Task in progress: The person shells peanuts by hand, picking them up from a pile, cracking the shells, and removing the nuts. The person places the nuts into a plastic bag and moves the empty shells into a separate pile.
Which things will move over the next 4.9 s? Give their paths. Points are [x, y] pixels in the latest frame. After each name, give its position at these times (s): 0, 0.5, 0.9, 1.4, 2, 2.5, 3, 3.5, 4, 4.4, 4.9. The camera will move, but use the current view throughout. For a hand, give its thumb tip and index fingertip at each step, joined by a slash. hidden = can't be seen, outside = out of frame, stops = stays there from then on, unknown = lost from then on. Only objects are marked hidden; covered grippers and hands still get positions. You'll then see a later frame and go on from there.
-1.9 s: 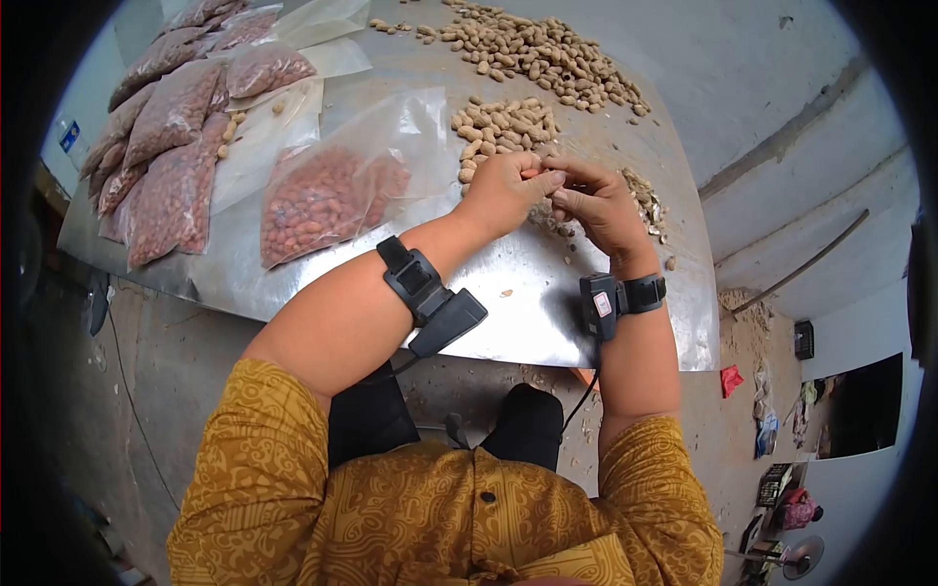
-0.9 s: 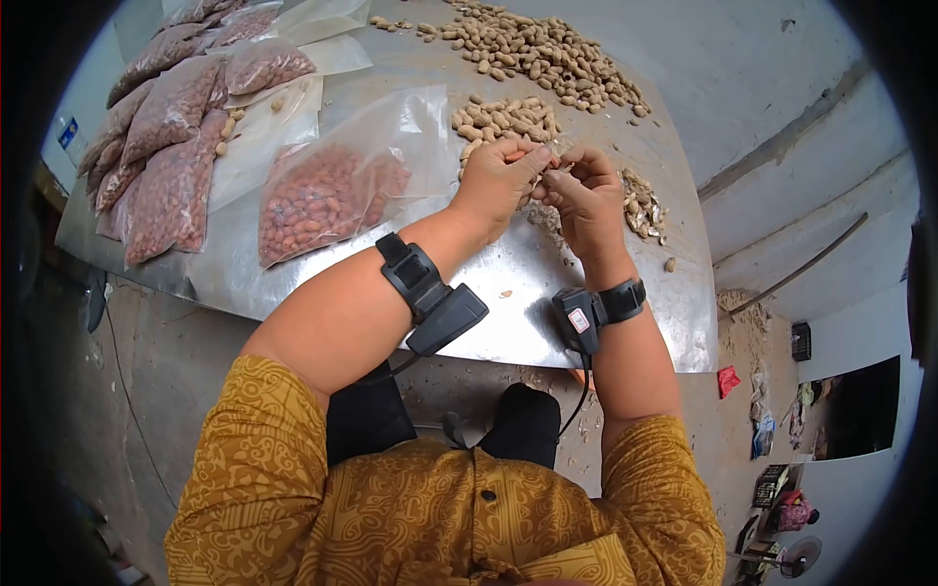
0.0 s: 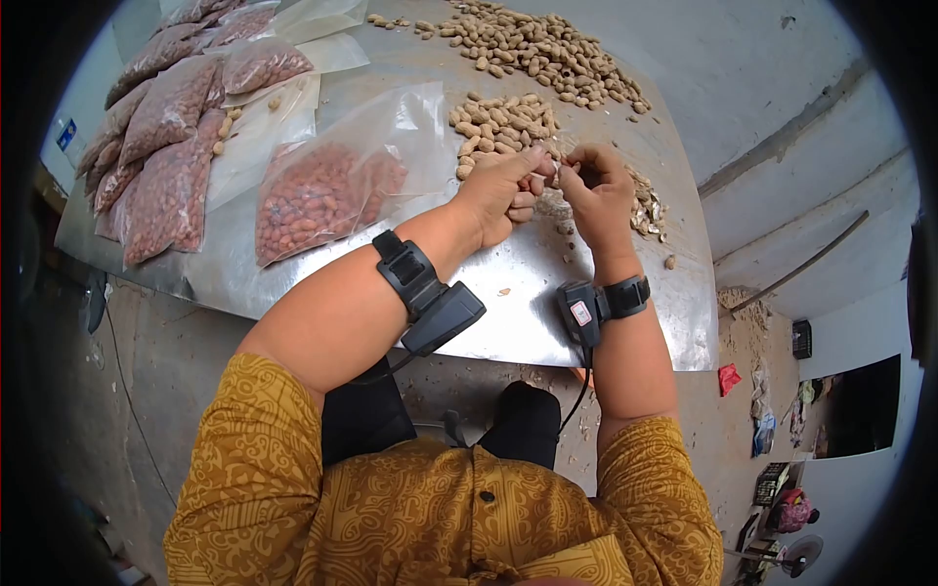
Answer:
peanut in shell: hidden hidden hidden hidden hidden hidden [553, 182] [567, 165] [554, 165] stops
handful of red peanut kernels: hidden hidden hidden hidden [516, 179] [521, 182] [514, 156] hidden hidden hidden hidden
left hand: [536, 146]/[543, 170] [536, 150]/[537, 162] [545, 163]/[545, 168] [532, 155]/[536, 161] [529, 154]/[522, 168] [539, 156]/[538, 169] [507, 124]/[519, 142] [527, 143]/[530, 146] [552, 163]/[555, 158] stops
right hand: [564, 168]/[568, 162] [554, 174]/[555, 154] [553, 178]/[553, 162] [553, 168]/[552, 152] [546, 178]/[546, 158] [554, 172]/[554, 153] [571, 175]/[571, 162] [569, 166]/[570, 156] [560, 173]/[564, 160] [549, 181]/[547, 158] [554, 177]/[552, 159]

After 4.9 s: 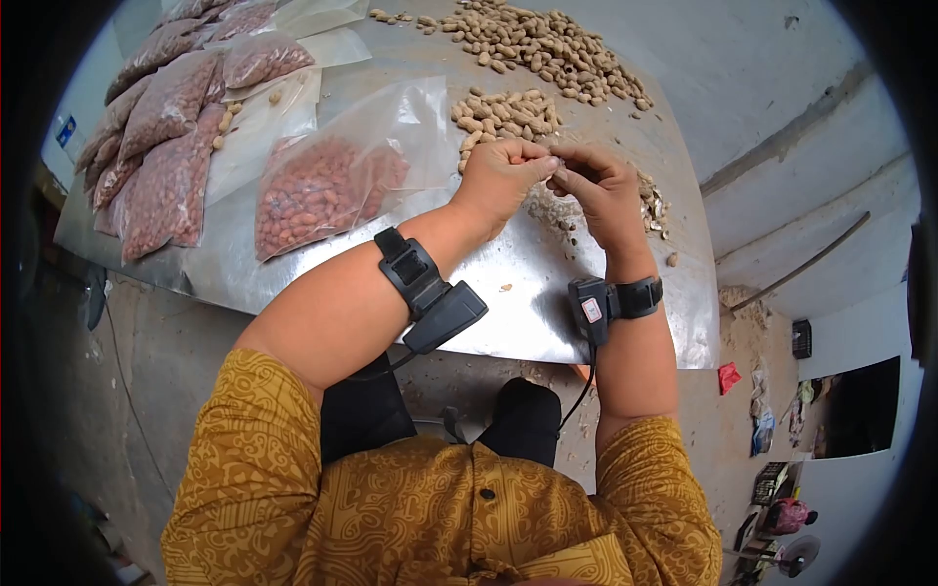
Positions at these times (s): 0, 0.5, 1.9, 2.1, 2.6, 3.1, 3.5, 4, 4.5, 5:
left hand: [554, 158]/[557, 158] [545, 146]/[551, 149] [519, 130]/[535, 144] [503, 123]/[528, 140] [535, 142]/[541, 143] [558, 159]/[566, 157] [555, 158]/[557, 158] [553, 161]/[554, 158] [553, 156]/[554, 159] [557, 150]/[556, 163]
right hand: [559, 172]/[556, 154] [567, 165]/[576, 153] [557, 179]/[550, 158] [540, 187]/[534, 171] [565, 172]/[560, 162] [568, 159]/[565, 145] [569, 160]/[570, 156] [565, 161]/[564, 154] [557, 164]/[558, 165] [548, 174]/[550, 150]

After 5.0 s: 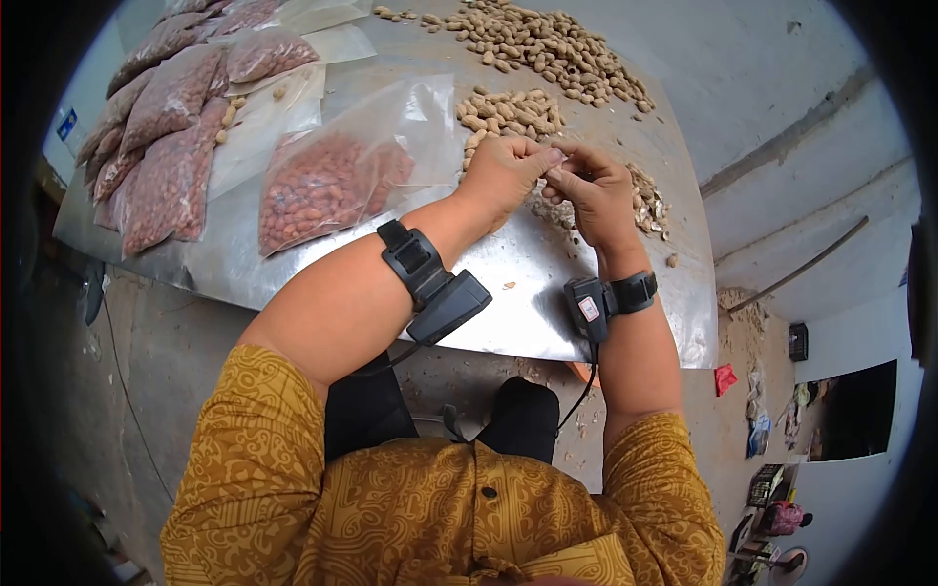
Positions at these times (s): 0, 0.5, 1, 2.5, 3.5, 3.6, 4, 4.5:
peanut in shell: hidden hidden hidden [512, 186] [578, 152] stops
handful of red peanut kernels: hidden hidden [525, 180] [494, 141] hidden hidden hidden hidden
left hand: [560, 150]/[559, 162] [543, 142]/[553, 152] [538, 147]/[543, 159] [494, 102]/[503, 112] [553, 156]/[557, 155] [553, 158]/[556, 155] [552, 156]/[554, 154] [547, 152]/[546, 152]
right hand: [551, 172]/[553, 150] [559, 164]/[574, 133] [558, 167]/[566, 136] [527, 200]/[518, 188] [574, 158]/[571, 142] [573, 158]/[568, 144] [580, 154]/[570, 151] [574, 158]/[574, 137]

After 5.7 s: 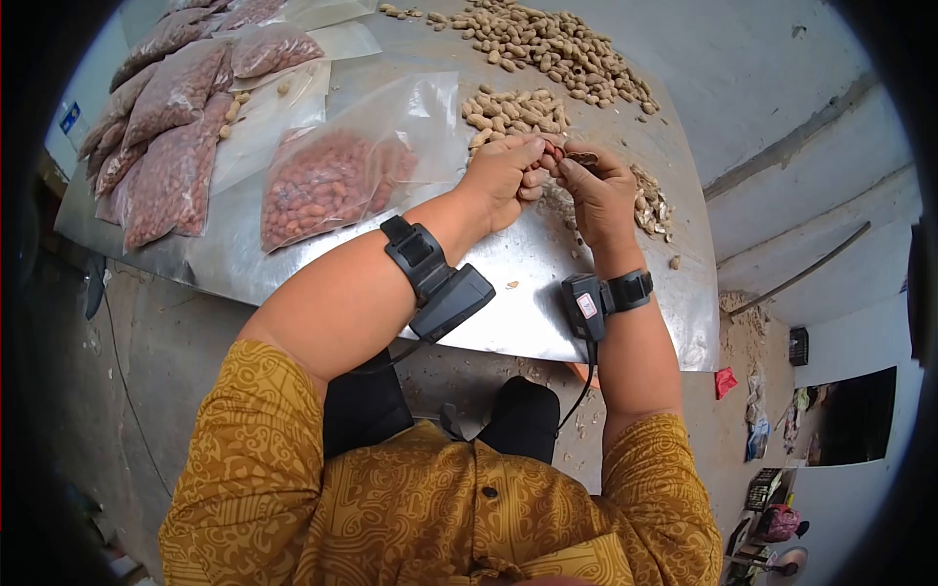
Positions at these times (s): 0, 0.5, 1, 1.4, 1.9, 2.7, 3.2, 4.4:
peanut in shell: [558, 149] [545, 148] [637, 160] hidden hidden hidden hidden hidden
peanut in shell: hidden hidden hidden hidden [562, 142] [562, 162] [569, 152] [556, 152]
handful of red peanut kernels: [533, 166] [528, 176] [512, 159] [501, 144] [514, 147] [534, 153] [535, 153] hidden
left hand: [540, 139]/[556, 147] [535, 141]/[541, 160] [525, 121]/[537, 122] [509, 106]/[518, 114] [522, 122]/[527, 124] [558, 159]/[555, 153] [560, 158]/[555, 154] [552, 149]/[552, 138]
right hand: [564, 163]/[567, 144] [560, 165]/[561, 151] [633, 158]/[639, 143] [568, 151]/[560, 134] [568, 142]/[567, 138] [560, 163]/[553, 158] [563, 158]/[550, 157] [565, 154]/[564, 158]

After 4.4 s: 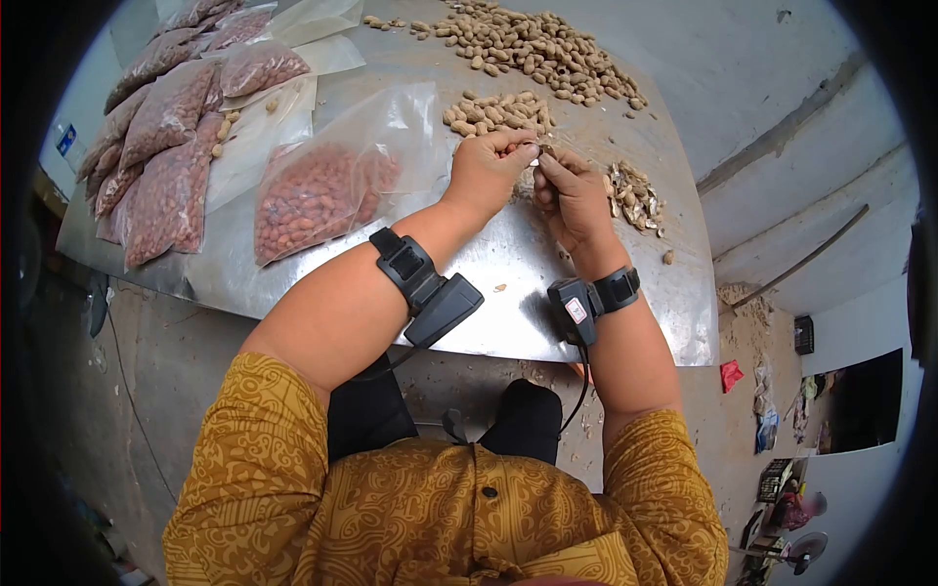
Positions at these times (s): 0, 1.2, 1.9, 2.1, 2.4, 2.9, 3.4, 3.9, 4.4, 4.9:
handful of red peanut kernels: hidden [518, 186] [531, 189] [534, 190] [557, 171] [480, 135] hidden hidden hidden hidden
left hand: [533, 150]/[533, 140] [512, 141]/[530, 163] [534, 131]/[535, 132] [478, 112]/[506, 119] [511, 140]/[523, 140] [558, 188]/[571, 157] [564, 192]/[579, 174] [529, 202]/[533, 193] [510, 180]/[517, 163] [527, 179]/[533, 163]
right hand: [546, 155]/[546, 159] [578, 137]/[548, 118] [564, 185]/[529, 164] [579, 184]/[533, 154] [597, 166]/[554, 137] [513, 94]/[469, 106] [417, 72]/[380, 105] [522, 126]/[516, 117] [574, 133]/[568, 121] [601, 162]/[596, 154]

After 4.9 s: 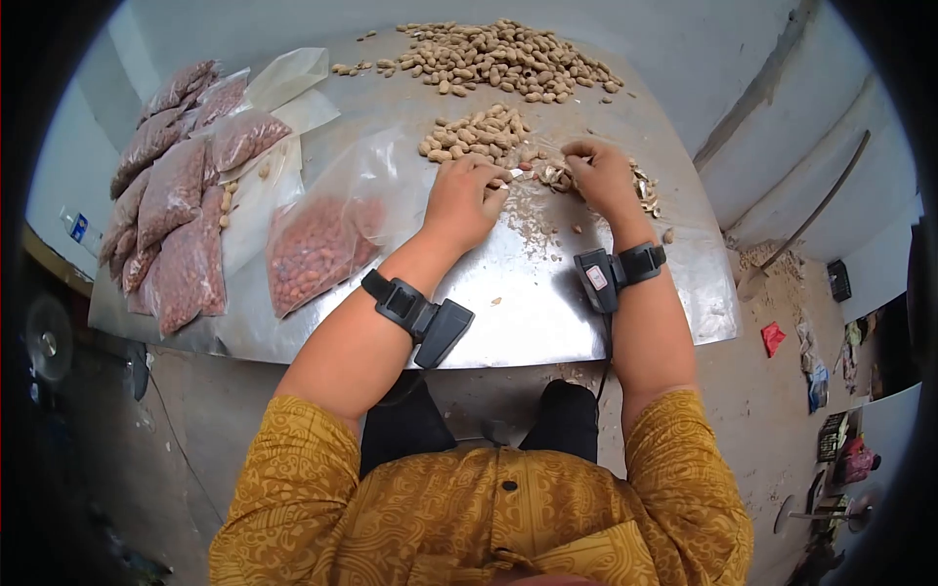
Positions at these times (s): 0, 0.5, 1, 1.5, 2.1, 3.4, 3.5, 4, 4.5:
bunch of empty peanut shells: [554, 176] [558, 177] [559, 176] [611, 173] stops
left hand: [501, 193]/[504, 177] [498, 194]/[497, 175] [495, 192]/[493, 173] [492, 188]/[491, 171] [483, 178]/[484, 162] [510, 174]/[504, 151] [510, 172]/[509, 153] [508, 170]/[509, 157] [510, 180]/[511, 171]
right hand: [573, 159]/[568, 152] [589, 180]/[576, 168] [577, 171]/[567, 158] [573, 168]/[567, 156] [535, 166]/[527, 162] [539, 154]/[532, 146] [532, 159]/[520, 152] [515, 175]/[506, 169] [520, 181]/[515, 173]

